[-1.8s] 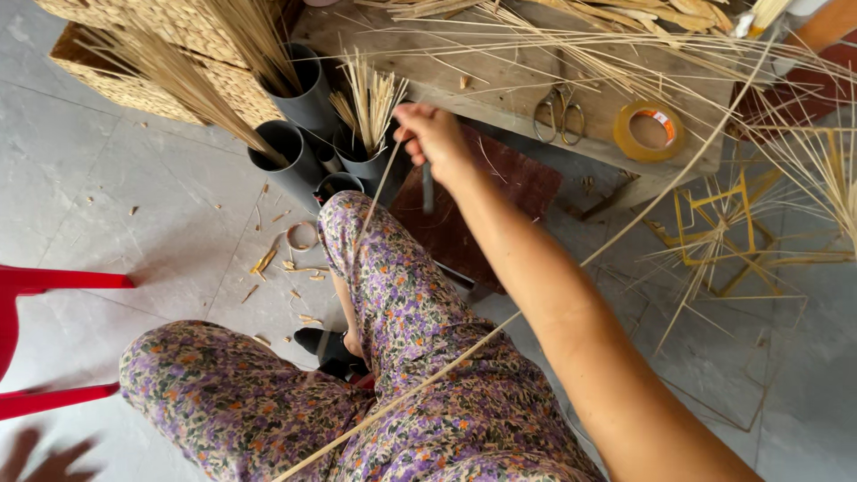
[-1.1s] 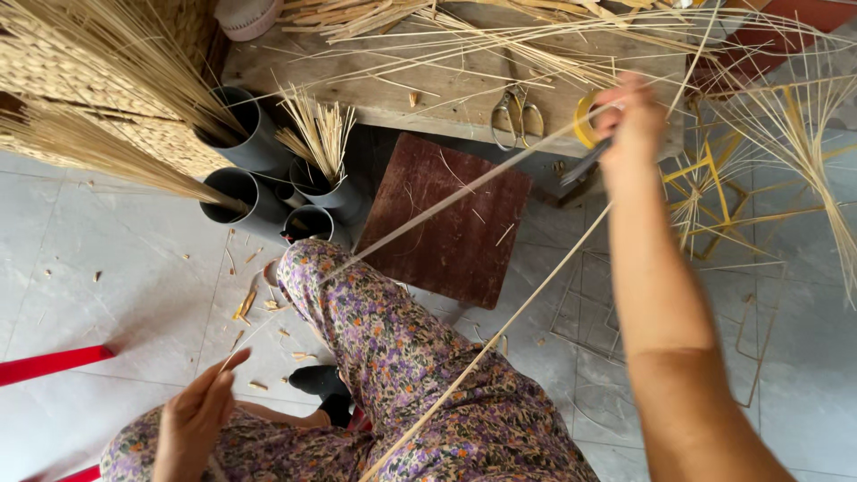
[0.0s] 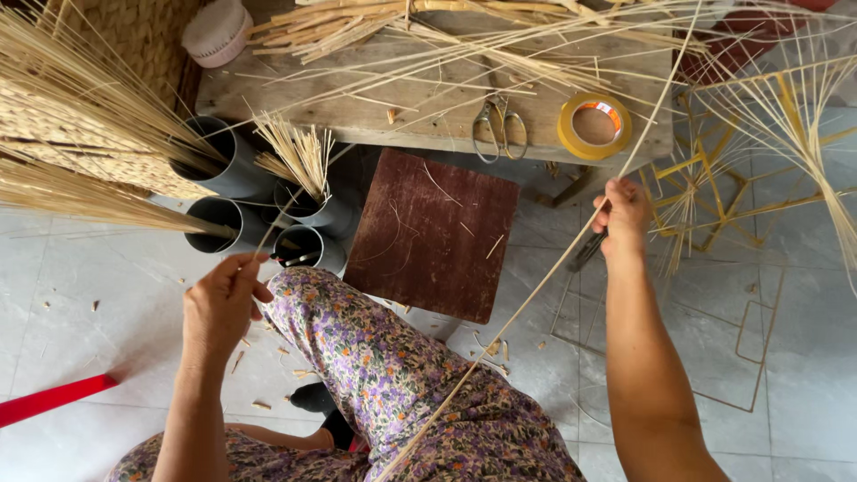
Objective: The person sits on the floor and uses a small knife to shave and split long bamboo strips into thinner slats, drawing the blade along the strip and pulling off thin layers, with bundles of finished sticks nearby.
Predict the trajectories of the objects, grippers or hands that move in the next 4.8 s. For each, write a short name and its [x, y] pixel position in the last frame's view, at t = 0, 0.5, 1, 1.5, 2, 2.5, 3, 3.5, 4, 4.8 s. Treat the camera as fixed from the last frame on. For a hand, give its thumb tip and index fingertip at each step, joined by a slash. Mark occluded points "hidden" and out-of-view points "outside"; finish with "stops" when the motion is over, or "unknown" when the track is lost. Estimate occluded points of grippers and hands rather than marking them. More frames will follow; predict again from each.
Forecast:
small black-handled knife: [593, 244] [567, 278] [538, 304] [548, 259] [375, 431] [367, 461] outside outside outside outside
long bamboo strip: [569, 252] [547, 265] [411, 368] outside outside outside outside outside outside outside
thin bamboo slat: [402, 123] [424, 117] [335, 169] stops
left hand: [255, 264]/[264, 257] [264, 211]/[274, 211] [359, 299]/[366, 286] outside outside outside outside outside outside outside
right hand: [609, 181]/[617, 179] [574, 231]/[569, 221] [543, 258]/[537, 252] [562, 205]/[551, 212] [342, 430]/[337, 431] outside outside outside outside outside

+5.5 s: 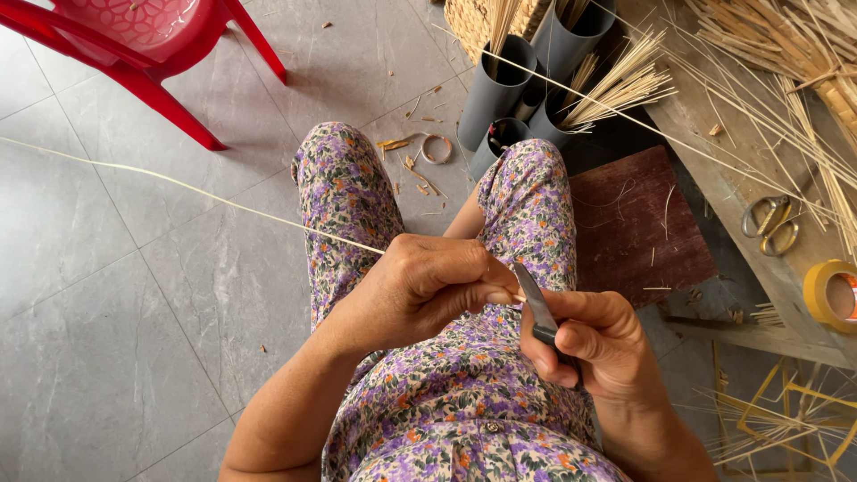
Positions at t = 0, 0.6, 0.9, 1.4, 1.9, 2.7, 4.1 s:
small black-handled knife: [544, 325] [542, 326] [542, 326] [537, 313] [522, 298] [516, 287] [529, 271]
long bamboo strip: [254, 212] [257, 212] [257, 218] [258, 225] [272, 247] [300, 270] [337, 279]
left hand: [508, 300]/[505, 294] [506, 298]/[500, 292] [507, 296]/[503, 291] [513, 297]/[509, 288] [492, 285]/[489, 278] [484, 269]/[488, 267] [478, 258]/[480, 261]
right hand: [571, 334]/[546, 297] [570, 331]/[538, 296] [569, 330]/[541, 299] [562, 320]/[541, 294] [544, 302]/[518, 271] [542, 280]/[520, 256] [554, 266]/[530, 240]

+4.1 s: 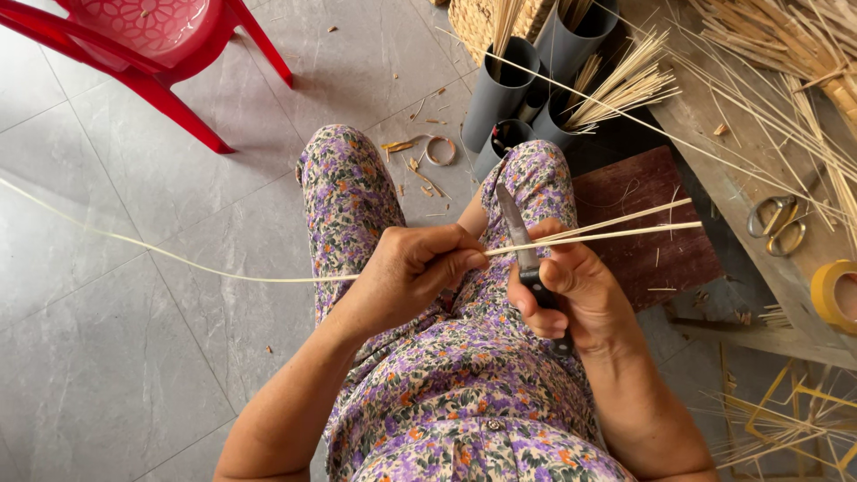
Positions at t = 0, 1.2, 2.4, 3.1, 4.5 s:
long bamboo strip: [341, 278] [417, 263] [472, 260] [485, 250] [495, 253]
right hand: [555, 266]/[531, 240] [559, 262]/[538, 237] [535, 261]/[518, 244] [556, 256]/[536, 232] [568, 262]/[545, 236]

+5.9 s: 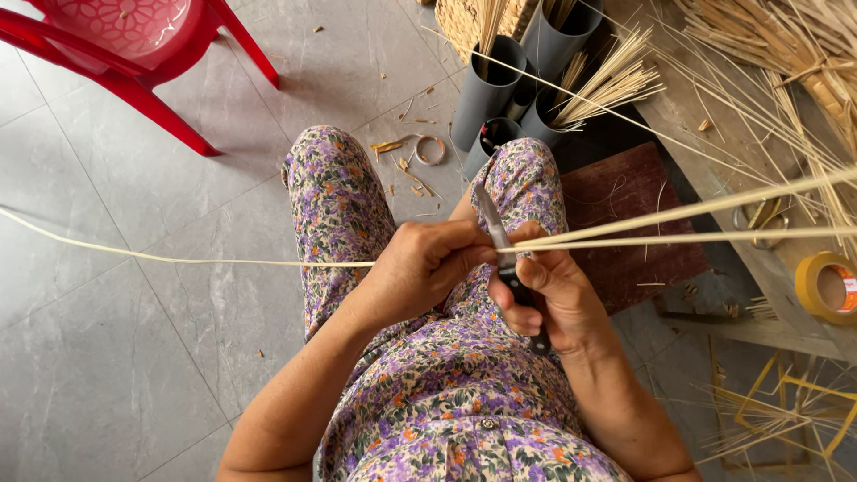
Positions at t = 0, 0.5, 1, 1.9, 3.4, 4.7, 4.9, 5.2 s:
small black-handled knife: [509, 268] [543, 257] [548, 259] [512, 267] [513, 266] [503, 269] [551, 257] [508, 269]
long bamboo strip: [495, 250] [499, 244] [500, 245] [510, 248] [519, 245] [528, 242] [541, 237] [539, 240]
left hand: [489, 255]/[488, 251] [482, 252]/[481, 252] [473, 256]/[473, 253] [494, 253]/[492, 250] [487, 255]/[486, 256] [483, 259]/[481, 260] [460, 255]/[462, 260] [475, 258]/[475, 258]
right hand: [530, 261]/[512, 241] [561, 254]/[543, 225] [572, 256]/[553, 226] [536, 261]/[518, 239] [541, 256]/[519, 237] [524, 261]/[508, 240] [575, 253]/[553, 224] [536, 259]/[516, 234]

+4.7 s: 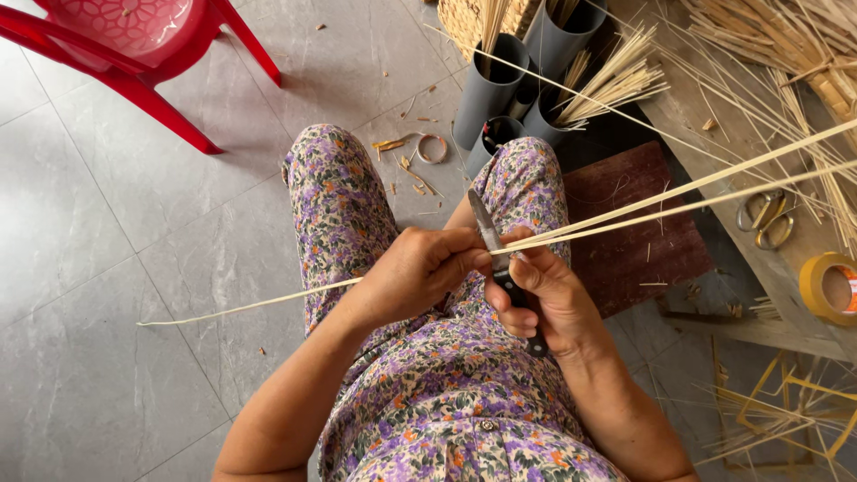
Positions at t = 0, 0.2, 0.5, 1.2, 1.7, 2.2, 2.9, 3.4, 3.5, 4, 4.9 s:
small black-handled knife: [503, 270] [552, 259] [509, 270] [532, 257] [531, 259] [538, 257] [504, 265] [495, 292] [502, 296] [498, 287] [513, 288]
long bamboo strip: [529, 244] [542, 239] [540, 241] [524, 234] [530, 234] [529, 234] [530, 228] [534, 230] [538, 230] [545, 214] [508, 272]
left hand: [483, 260]/[481, 261] [461, 256]/[463, 261] [475, 259]/[476, 259] [461, 251]/[465, 254] [471, 256]/[477, 260] [478, 257]/[479, 252] [451, 245]/[457, 214] [515, 236]/[512, 231] [522, 250]/[514, 232] [549, 222]/[531, 215] [474, 278]/[482, 279]
right hand: [525, 263]/[509, 241] [576, 255]/[555, 225] [537, 260]/[517, 235] [554, 247]/[525, 224] [553, 251]/[518, 226] [558, 247]/[529, 223] [522, 253]/[501, 234] [493, 255]/[483, 280] [498, 257]/[486, 284] [494, 248]/[485, 270] [532, 274]/[510, 265]

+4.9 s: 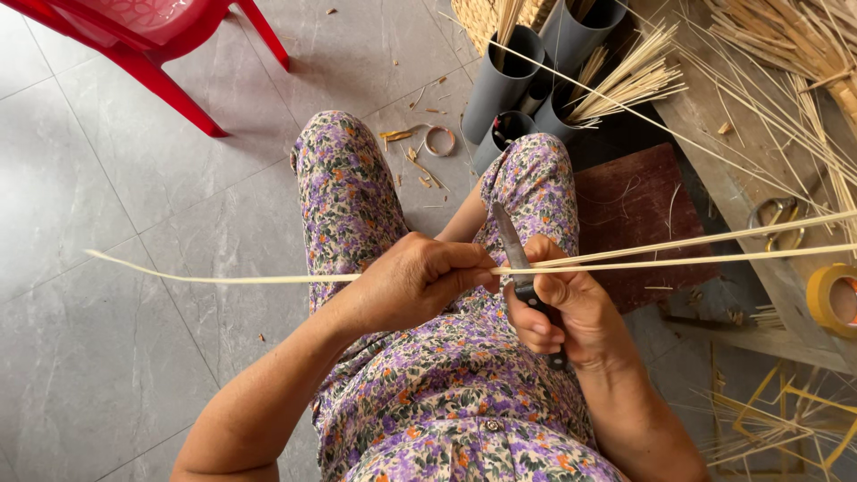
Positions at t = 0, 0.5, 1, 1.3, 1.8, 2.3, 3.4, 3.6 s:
small black-handled knife: [526, 287] [527, 272] [527, 267] [507, 269] [524, 261] [527, 261] [491, 283] [489, 283]
long bamboo strip: [522, 270] [539, 252] [526, 247] [534, 242] [521, 242] [522, 242] [515, 261] [517, 258]
left hand: [488, 275]/[495, 276] [489, 269]/[490, 278] [480, 262]/[476, 269] [487, 259]/[485, 265] [459, 261]/[460, 273] [450, 261]/[454, 274] [460, 266]/[464, 264] [462, 266]/[462, 272]
right hand: [547, 274]/[524, 264] [551, 259]/[522, 250] [547, 255]/[508, 245] [528, 256]/[491, 261] [543, 252]/[502, 242] [549, 250]/[513, 231] [516, 266]/[485, 252] [509, 273]/[483, 255]

